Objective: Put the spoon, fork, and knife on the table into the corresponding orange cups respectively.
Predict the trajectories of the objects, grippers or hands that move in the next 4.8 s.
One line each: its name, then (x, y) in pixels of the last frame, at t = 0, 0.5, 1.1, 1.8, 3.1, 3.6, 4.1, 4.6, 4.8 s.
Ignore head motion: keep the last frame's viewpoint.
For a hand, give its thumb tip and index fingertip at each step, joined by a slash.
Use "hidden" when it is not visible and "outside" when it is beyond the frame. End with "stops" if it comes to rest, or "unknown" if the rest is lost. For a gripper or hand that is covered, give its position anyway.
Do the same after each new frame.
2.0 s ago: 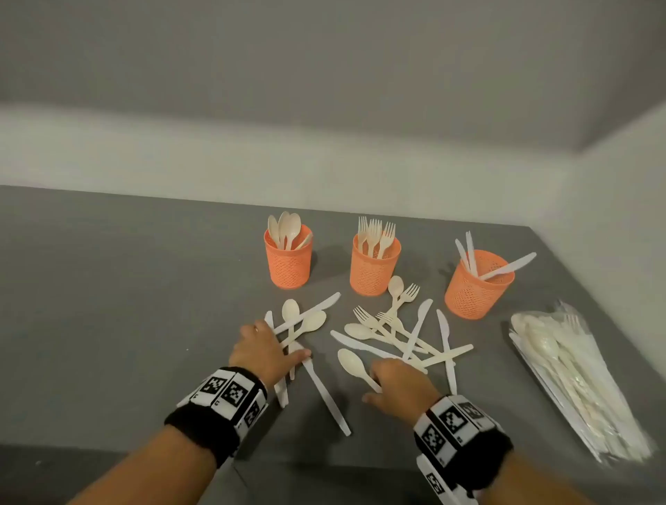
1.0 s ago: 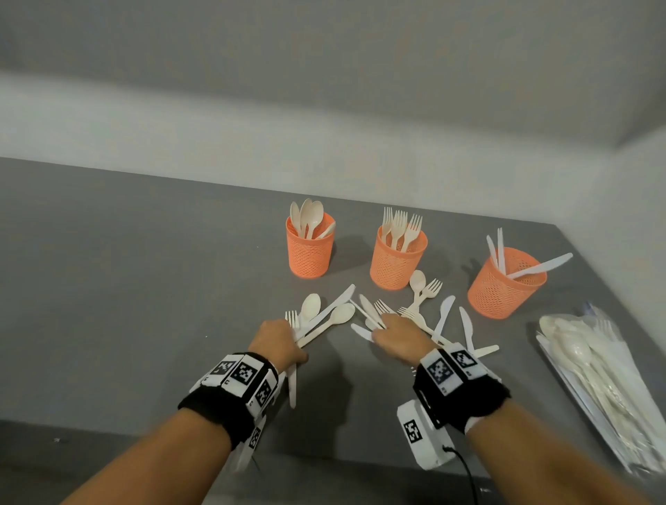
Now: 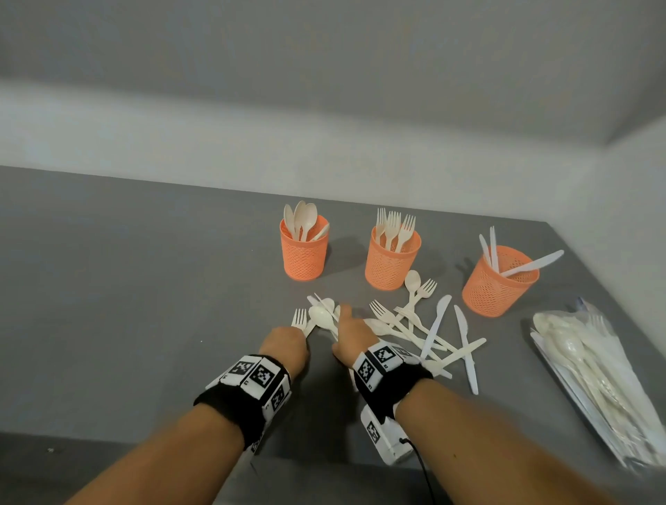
bunch of white plastic cutlery, mostly spoons: (307, 324) (304, 313) (356, 291) (374, 299) (413, 300) (408, 298) (408, 295) (403, 306) (413, 301)
white plastic spoons and knife bunch: (326, 318) (342, 316) hidden hidden hidden hidden hidden hidden hidden
bunch of white plastic knives: (451, 333) (451, 333) (451, 333) (449, 311) (443, 248) (520, 236) (499, 251) (439, 263) (450, 261)
left hand: (297, 343)/(293, 345) (306, 329)/(305, 347) (378, 284)/(383, 296) (396, 300)/(389, 316) (441, 299)/(446, 314) (433, 295)/(447, 291) (430, 296)/(443, 313) (426, 301)/(428, 310) (435, 293)/(440, 300)
right hand: (338, 337)/(341, 313) (359, 330)/(360, 325) (363, 323)/(356, 301) (444, 318)/(455, 309) (431, 253)/(426, 270) (524, 199)/(512, 203) (498, 228)/(491, 231) (398, 278)/(404, 274) (410, 273)/(424, 281)

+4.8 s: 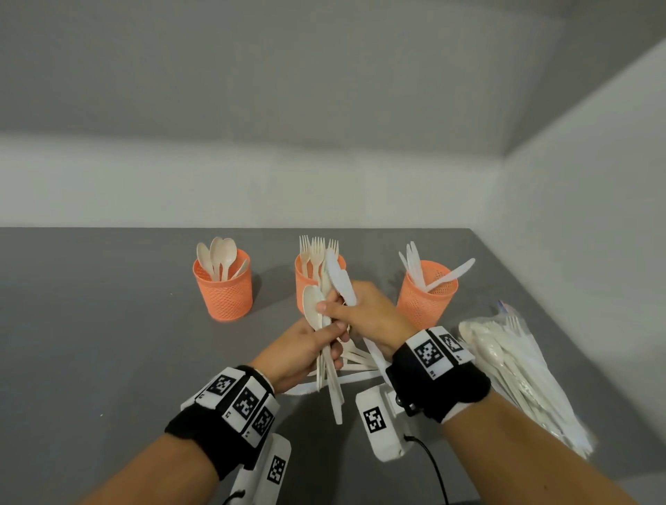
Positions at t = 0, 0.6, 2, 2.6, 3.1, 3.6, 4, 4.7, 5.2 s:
bunch of white plastic cutlery, mostly spoons: (324, 333) (317, 309) (282, 309) (267, 311) (249, 311) (230, 267) (224, 265) (214, 263) (214, 263)
bunch of white plastic knives: (346, 292) (414, 264) stops
small bunch of white plastic spoons and fork: hidden hidden (293, 362) (293, 362) (293, 362) (293, 362) (293, 362) (345, 369) (330, 376)
bunch of white plastic forks: hidden hidden hidden hidden hidden hidden (373, 365) (389, 376) (358, 351)
white plastic knife: (349, 379) (349, 379) (349, 379) (349, 379) (349, 379) (349, 379) (349, 379) (349, 379) (336, 388)
left hand: (346, 321)/(352, 327) (335, 302)/(344, 317) (288, 305)/(298, 319) (279, 308)/(285, 318) (259, 321)/(255, 328) (253, 250)/(245, 271) unknown
right hand: (318, 305)/(329, 313) (433, 221)/(422, 221) (364, 188)/(354, 191) (299, 240)/(287, 247) (310, 251)/(290, 244) (303, 322)/(293, 301) unknown

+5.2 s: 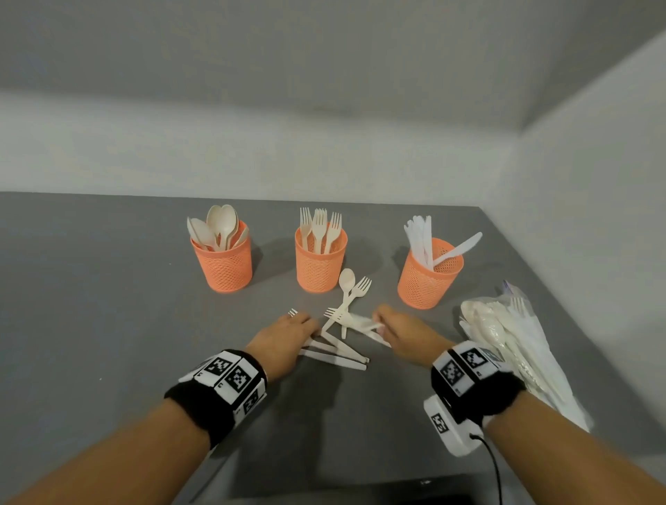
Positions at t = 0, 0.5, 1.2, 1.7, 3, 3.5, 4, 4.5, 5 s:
small bunch of white plastic spoons and fork: (328, 347) (300, 355) (295, 340) (299, 353) (303, 265) (302, 247) (304, 263) (318, 258) (295, 257)
bunch of white plastic forks: (359, 325) (354, 302) (381, 291) (363, 298) (323, 255) (322, 262) (322, 268) (335, 255) (349, 256)
white plastic knife: (331, 359) (286, 357) (280, 319) (294, 338) (290, 268) (295, 248) (413, 206) (418, 232) (418, 242)
left hand: (295, 346)/(320, 330) (299, 353)/(313, 352) (285, 354)/(279, 344) (283, 360)/(278, 343) (333, 275)/(346, 258) (314, 266)/(319, 253) (314, 276)/(320, 280) (336, 260)/(342, 256) (313, 255)/(334, 253)
right hand: (379, 330)/(376, 333) (337, 311)/(353, 308) (378, 301)/(378, 304) (370, 326)/(370, 328) (318, 254)/(304, 267) (300, 233)/(314, 231) (456, 151)/(445, 163) (412, 229)/(412, 227) (351, 227)/(334, 232)

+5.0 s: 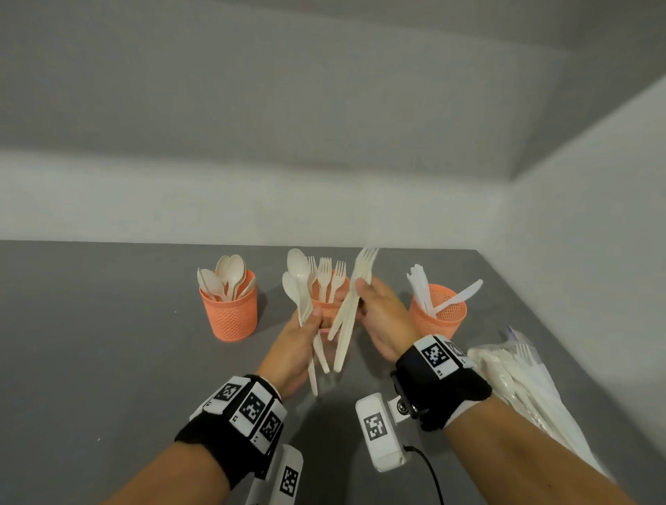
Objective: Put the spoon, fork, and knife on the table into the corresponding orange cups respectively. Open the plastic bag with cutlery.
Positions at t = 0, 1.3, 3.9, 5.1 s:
small bunch of white plastic spoons and fork: (304, 307) (236, 307) (245, 270) (245, 270)
bunch of white plastic forks: (354, 302) (356, 227) (323, 279) (323, 279)
left hand: (321, 304)/(341, 302) (247, 324)/(253, 314) unknown
right hand: (357, 277)/(340, 281) (331, 220)/(346, 228) unknown

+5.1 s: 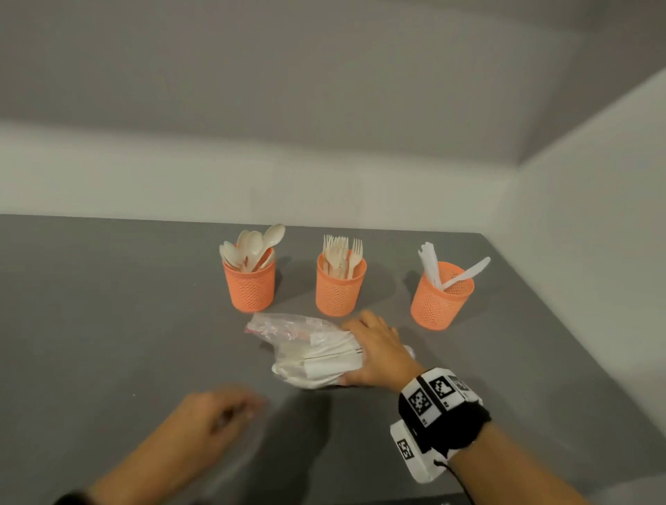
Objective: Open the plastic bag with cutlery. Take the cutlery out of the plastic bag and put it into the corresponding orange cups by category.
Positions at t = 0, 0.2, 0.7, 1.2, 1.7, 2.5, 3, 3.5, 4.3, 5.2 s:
clear zip bag of cutlery: hidden (322, 355) (342, 347) (349, 356) (341, 348) (349, 362) (339, 354) (338, 359) (349, 378) (356, 363)
large bundle of mixed white plastic cutlery: hidden hidden hidden hidden hidden (349, 352) (331, 347) (329, 346) (352, 327) (433, 296)

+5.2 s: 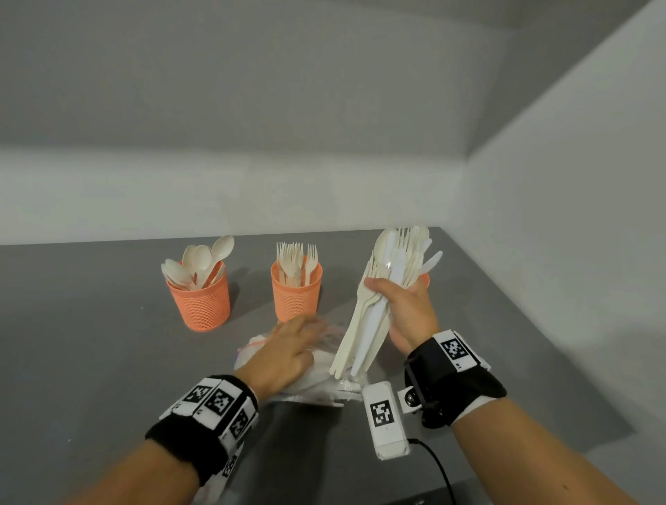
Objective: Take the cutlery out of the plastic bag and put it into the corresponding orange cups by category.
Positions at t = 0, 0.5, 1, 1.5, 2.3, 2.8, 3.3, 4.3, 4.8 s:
clear zip bag of cutlery: (312, 373) (327, 375) stops
large bundle of mixed white plastic cutlery: (381, 297) (320, 311) (297, 295) (306, 297) (304, 281) (306, 278) (297, 286) (292, 282) (305, 278)
pair of white plastic knives: hidden hidden hidden (327, 275) (412, 215) (403, 238) (394, 263) stops
few white plastic knives: hidden hidden hidden hidden hidden hidden (296, 267) (303, 261) (423, 203)
left hand: (317, 354)/(335, 316) (350, 332)/(357, 314) (311, 271)/(325, 269) (319, 289)/(331, 276) (334, 273)/(333, 269) (339, 291)/(337, 274) (318, 308)/(341, 278) (313, 279)/(326, 273) (329, 289)/(333, 275)
right hand: (369, 280)/(384, 268) (297, 280)/(296, 286) (307, 304)/(311, 298) (328, 292)/(325, 307) (401, 225)/(397, 231) (335, 243)/(323, 240) (304, 283)/(306, 272) (313, 278)/(300, 274) (414, 223)/(409, 224)

